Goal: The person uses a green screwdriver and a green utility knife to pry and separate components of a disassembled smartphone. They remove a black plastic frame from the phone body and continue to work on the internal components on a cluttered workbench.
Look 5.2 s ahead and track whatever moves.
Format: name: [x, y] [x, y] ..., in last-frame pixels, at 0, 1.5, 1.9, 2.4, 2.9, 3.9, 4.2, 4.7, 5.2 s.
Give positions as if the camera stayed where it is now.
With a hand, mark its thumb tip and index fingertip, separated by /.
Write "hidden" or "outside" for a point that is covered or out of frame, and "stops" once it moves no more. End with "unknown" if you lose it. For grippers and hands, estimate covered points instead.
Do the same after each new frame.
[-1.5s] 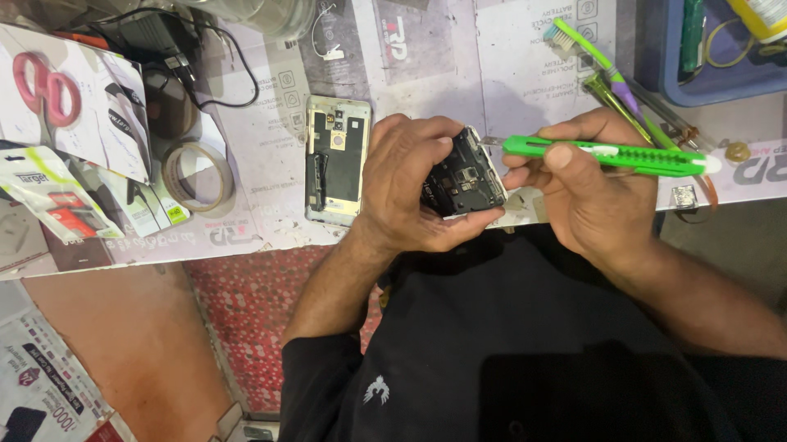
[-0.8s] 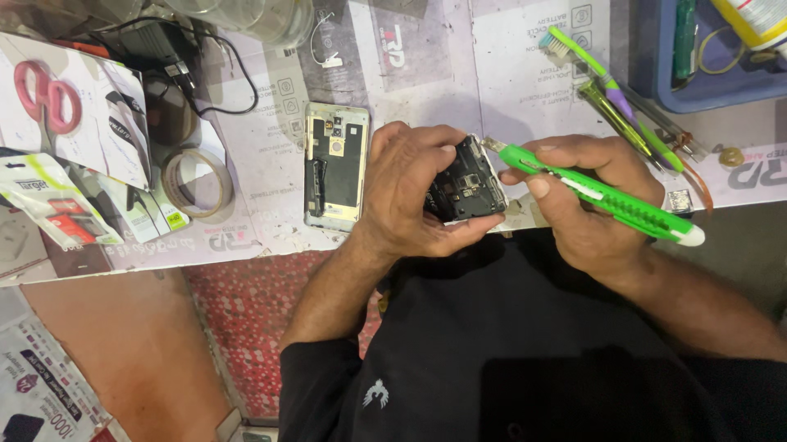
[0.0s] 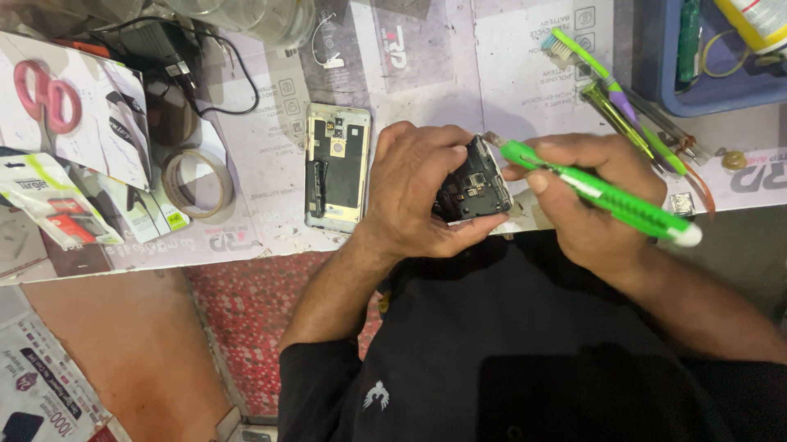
green utility knife: [595, 190] [590, 207] [612, 162] [602, 191] [613, 184] [621, 214] [619, 220] [638, 197] [634, 175]
left hand: [505, 213]/[460, 152] [505, 211]/[464, 146] [508, 215]/[467, 145] [507, 217]/[466, 149] [509, 215]/[465, 150] [512, 215]/[471, 145] stops
right hand: [537, 172]/[549, 151] [535, 183]/[551, 163] [562, 152]/[562, 150] [547, 177]/[557, 157] [558, 171]/[560, 158] [563, 194]/[575, 176] [558, 195]/[568, 176] [574, 182]/[577, 171] [584, 167]/[572, 165]

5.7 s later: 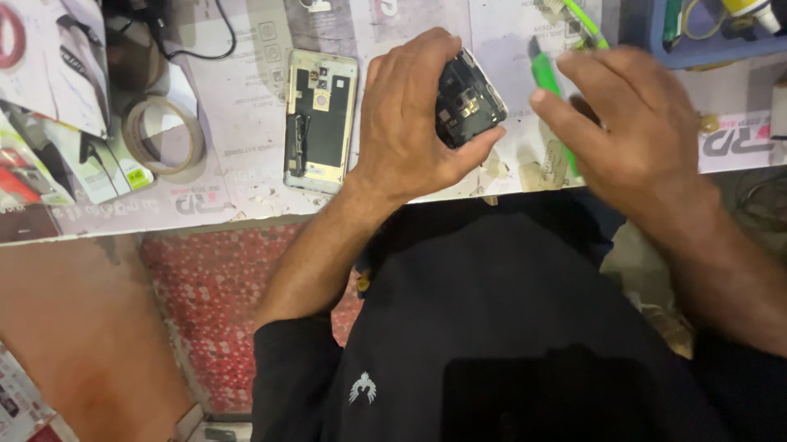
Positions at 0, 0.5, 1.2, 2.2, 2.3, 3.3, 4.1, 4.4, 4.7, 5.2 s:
green utility knife: [550, 92] [560, 67] stops
opened smartphone body with battery: [465, 104] [452, 97] [507, 117] [514, 124] [518, 127] [523, 138] [524, 138] [520, 136] [516, 131] [515, 131]
black plastic phone frame: [471, 98] [459, 54] [503, 73] [519, 85] [523, 86] [520, 94] [521, 92] stops
left hand: [496, 130]/[453, 42] [500, 72]/[423, 19] [457, 108]/[449, 47] [467, 120]/[463, 65] [470, 121]/[467, 68] [486, 138]/[478, 70] [483, 131]/[476, 67] [480, 131]/[475, 65] [476, 127]/[475, 65] [472, 126]/[474, 67]
right hand: [555, 115]/[543, 91] [461, 126]/[477, 64] [543, 100]/[526, 57] [552, 111]/[543, 67] [559, 108]/[546, 66] [553, 110]/[518, 66] [555, 107]/[524, 62] [553, 107]/[525, 61] [550, 106]/[531, 59] [554, 104]/[538, 65]

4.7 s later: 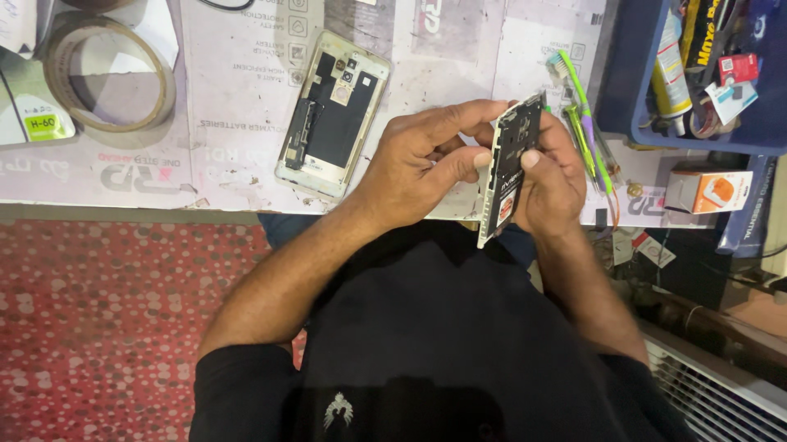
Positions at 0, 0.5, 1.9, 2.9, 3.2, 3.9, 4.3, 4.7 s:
opened smartphone body with battery: [508, 168] [506, 168] [493, 139] [486, 132] [485, 129] stops
black plastic phone frame: [519, 133] [519, 132] [511, 112] [503, 105] [503, 100] [503, 96] stops
left hand: [485, 158]/[501, 104] [481, 156]/[498, 106] [498, 105]/[478, 103] [500, 103]/[480, 85] [503, 103]/[476, 79] [502, 92]/[478, 75] [501, 87]/[478, 68] [500, 84]/[479, 70]
right hand: [530, 153]/[517, 111] [532, 153]/[521, 117] [504, 149]/[524, 110] [489, 144]/[513, 99] [487, 142]/[512, 95] [488, 139]/[509, 94] stops

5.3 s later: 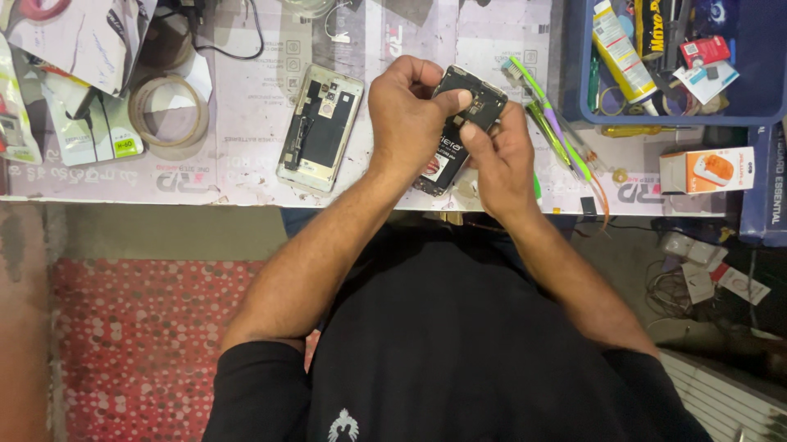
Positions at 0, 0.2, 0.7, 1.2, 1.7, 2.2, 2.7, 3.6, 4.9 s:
opened smartphone body with battery: [456, 131] [457, 132] [458, 134] [455, 136] [455, 136] [452, 137] [451, 139] [441, 137] [445, 142]
black plastic phone frame: [471, 99] [471, 100] [472, 103] [470, 105] [471, 104] [469, 108] [467, 109] [453, 107] [440, 111]
left hand: [465, 92]/[444, 85] [464, 94]/[444, 87] [467, 96]/[446, 92] [464, 96]/[447, 91] [463, 96]/[448, 92] [457, 101]/[440, 92] [448, 92]/[431, 95] [432, 95]/[417, 87] [438, 107]/[461, 80]
right hand: [466, 129]/[476, 105] [462, 122]/[471, 105] [457, 120]/[471, 104] [456, 122]/[471, 107] [456, 123]/[469, 108] [454, 126]/[469, 109] [469, 134]/[468, 111] [448, 138]/[453, 105] [455, 142]/[427, 90]

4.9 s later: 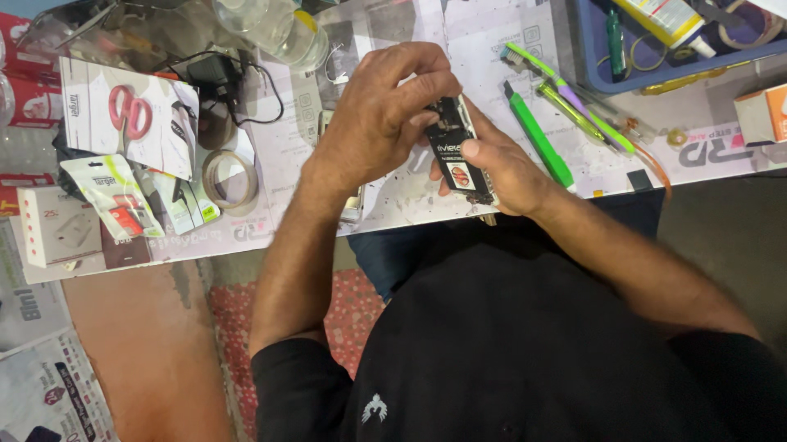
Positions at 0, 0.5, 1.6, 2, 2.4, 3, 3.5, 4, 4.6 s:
opened smartphone body with battery: [460, 147] [453, 154] [448, 153] [448, 153] [448, 153] [446, 154] [443, 154] [445, 151] [451, 137]
black plastic phone frame: [448, 118] [437, 125] [429, 125] [428, 126] [428, 124] [425, 126] [423, 128] [426, 124] [433, 107]
left hand: [442, 116]/[453, 88] [431, 128]/[438, 104] [422, 125]/[419, 87] [421, 124]/[417, 90] [421, 124]/[417, 94] [421, 126]/[409, 95] [417, 126]/[397, 96] [417, 120]/[405, 89] [430, 105]/[425, 71]
right hand: [469, 145]/[438, 95] [463, 152]/[429, 106] [459, 154]/[425, 113] [460, 154]/[424, 113] [459, 153]/[422, 115] [457, 156]/[420, 117] [452, 157]/[418, 119] [455, 150]/[421, 114] [472, 128]/[431, 98]

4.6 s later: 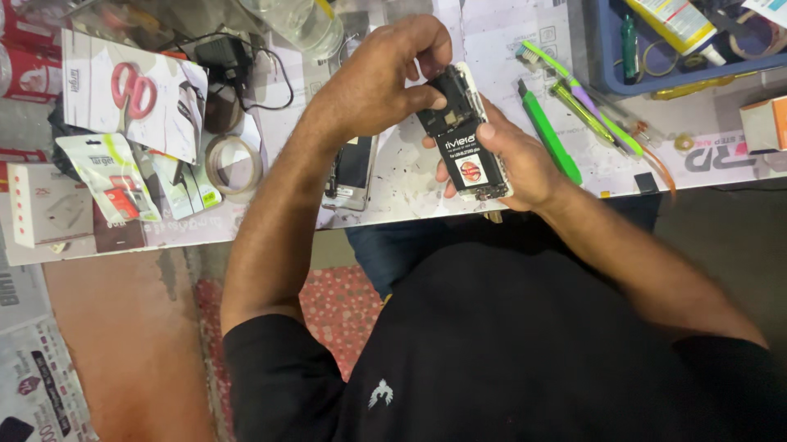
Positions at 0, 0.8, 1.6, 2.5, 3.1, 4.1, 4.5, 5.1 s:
opened smartphone body with battery: [462, 133] [475, 124] [477, 128] [476, 125] [477, 129] [476, 126] [478, 124] [487, 122]
black plastic phone frame: [446, 102] [461, 86] [463, 85] [463, 84] [466, 84] [387, 111] [375, 118] [341, 143]
left hand: [442, 100]/[441, 64] [423, 83]/[417, 68] [430, 72]/[430, 68] [454, 112]/[432, 58] [460, 109]/[452, 58] [389, 135]/[387, 73] [377, 143]/[365, 81] [329, 156]/[345, 124]
right hand: [485, 124]/[443, 93] [505, 108]/[448, 92] [505, 105]/[454, 88] [508, 108]/[456, 95] [503, 107]/[455, 99] [506, 105]/[452, 96] [507, 102]/[451, 97] [519, 98]/[462, 108]

